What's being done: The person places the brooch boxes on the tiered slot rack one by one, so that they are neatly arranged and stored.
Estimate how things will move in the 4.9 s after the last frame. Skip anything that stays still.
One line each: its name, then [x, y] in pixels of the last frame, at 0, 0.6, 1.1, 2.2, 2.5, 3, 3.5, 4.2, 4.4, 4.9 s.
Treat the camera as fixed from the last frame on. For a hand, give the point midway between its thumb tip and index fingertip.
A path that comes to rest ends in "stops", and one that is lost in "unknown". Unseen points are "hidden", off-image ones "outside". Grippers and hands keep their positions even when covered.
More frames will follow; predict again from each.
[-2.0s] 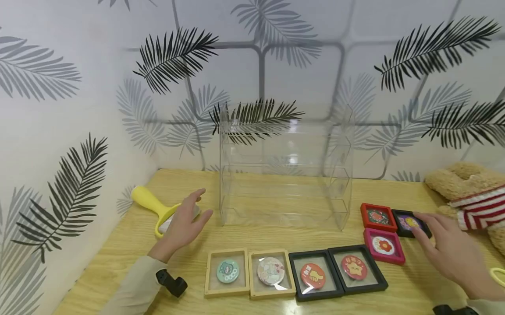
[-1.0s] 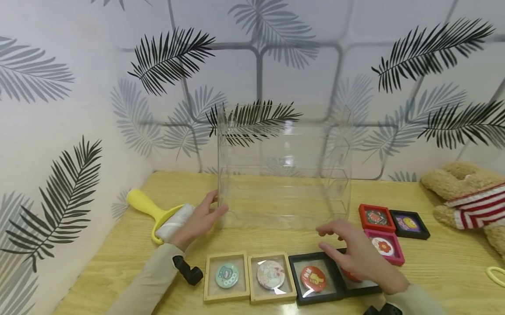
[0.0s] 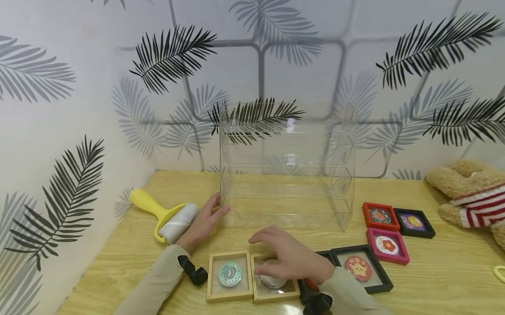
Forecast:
light wooden box with teal brooch: [230, 276] [230, 276] [230, 275] [242, 237] [258, 235] [290, 211] [288, 142] [277, 101] [268, 104] [261, 112]
right hand: [252, 247] [239, 259] [237, 264] [250, 230] [265, 215] [295, 187] [299, 128] [286, 93] [273, 95] [267, 103]

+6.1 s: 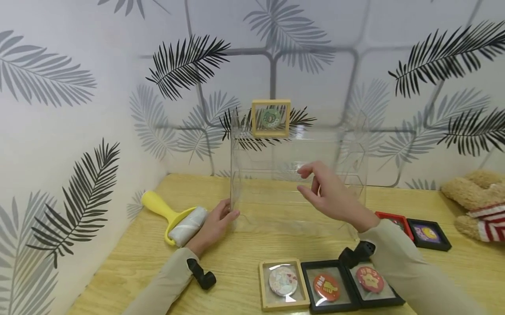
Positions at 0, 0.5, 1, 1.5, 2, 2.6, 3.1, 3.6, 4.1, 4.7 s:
light wooden box with pale brooch: [283, 283] [283, 283] [283, 283] [283, 283] [283, 284] [282, 270] [300, 252] [323, 224] [325, 167] [330, 106]
right hand: [296, 180] [297, 225] [289, 255] [286, 263] [284, 270] [284, 258] [300, 232] [328, 201] [337, 154] [343, 101]

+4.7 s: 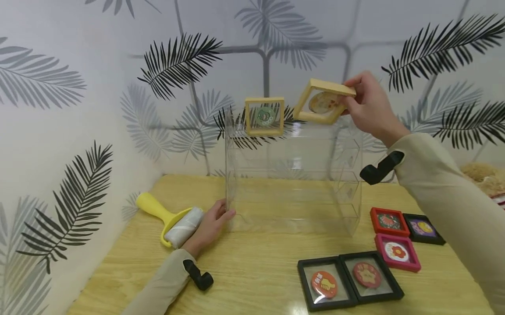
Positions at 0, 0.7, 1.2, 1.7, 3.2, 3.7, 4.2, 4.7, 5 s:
light wooden box with pale brooch: [324, 102] [317, 116] stops
black box with orange thumbs-up brooch: [326, 283] [326, 283] [326, 283] [326, 283] [326, 283] [326, 283] [326, 283] [324, 280] [325, 264]
right hand: [337, 97] [323, 107] [332, 97] [342, 109] [335, 221] [330, 251] [330, 265] [326, 267] [325, 253]

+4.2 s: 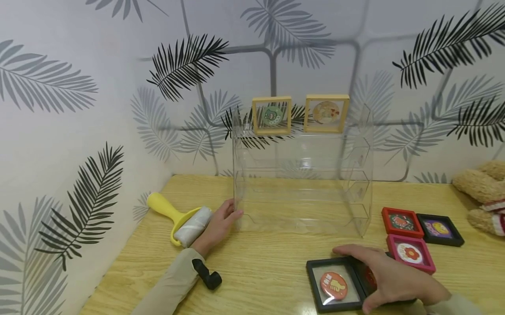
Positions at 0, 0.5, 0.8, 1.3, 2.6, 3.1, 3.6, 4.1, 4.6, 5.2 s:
black box with orange thumbs-up brooch: [335, 284] [335, 282] [335, 265] [337, 264] [314, 189] [293, 148] [280, 132] [271, 150] stops
right hand: [340, 267] [336, 268] [335, 254] [338, 244] [323, 169] [305, 139] [291, 127] [278, 141] [282, 139] [310, 160]

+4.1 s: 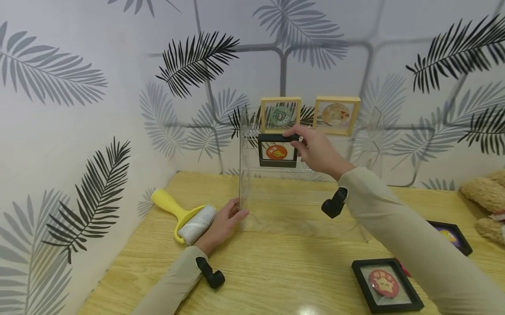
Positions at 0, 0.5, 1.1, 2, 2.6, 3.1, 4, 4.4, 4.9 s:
black box with red star brooch: [386, 284] [386, 284] [386, 284] [386, 284] [386, 284] [386, 284] [384, 279] [379, 269] [384, 262]
right hand: [286, 142] [290, 140] [317, 162] [344, 216] [367, 244] [378, 264] [379, 269] [377, 255] [380, 232]

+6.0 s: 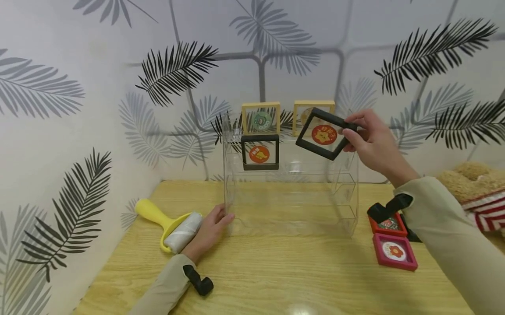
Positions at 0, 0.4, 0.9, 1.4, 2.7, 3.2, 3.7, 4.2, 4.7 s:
black box with red star brooch: [325, 134] [319, 139] [311, 150] stops
small red brooch box: [388, 223] [388, 223] [388, 223] [388, 223] [388, 223] [388, 223] [388, 223] [387, 221] [383, 207]
right hand: [338, 130] [326, 131] [316, 139] [318, 142] [381, 201] [381, 214] [384, 217] [386, 218] [379, 204]

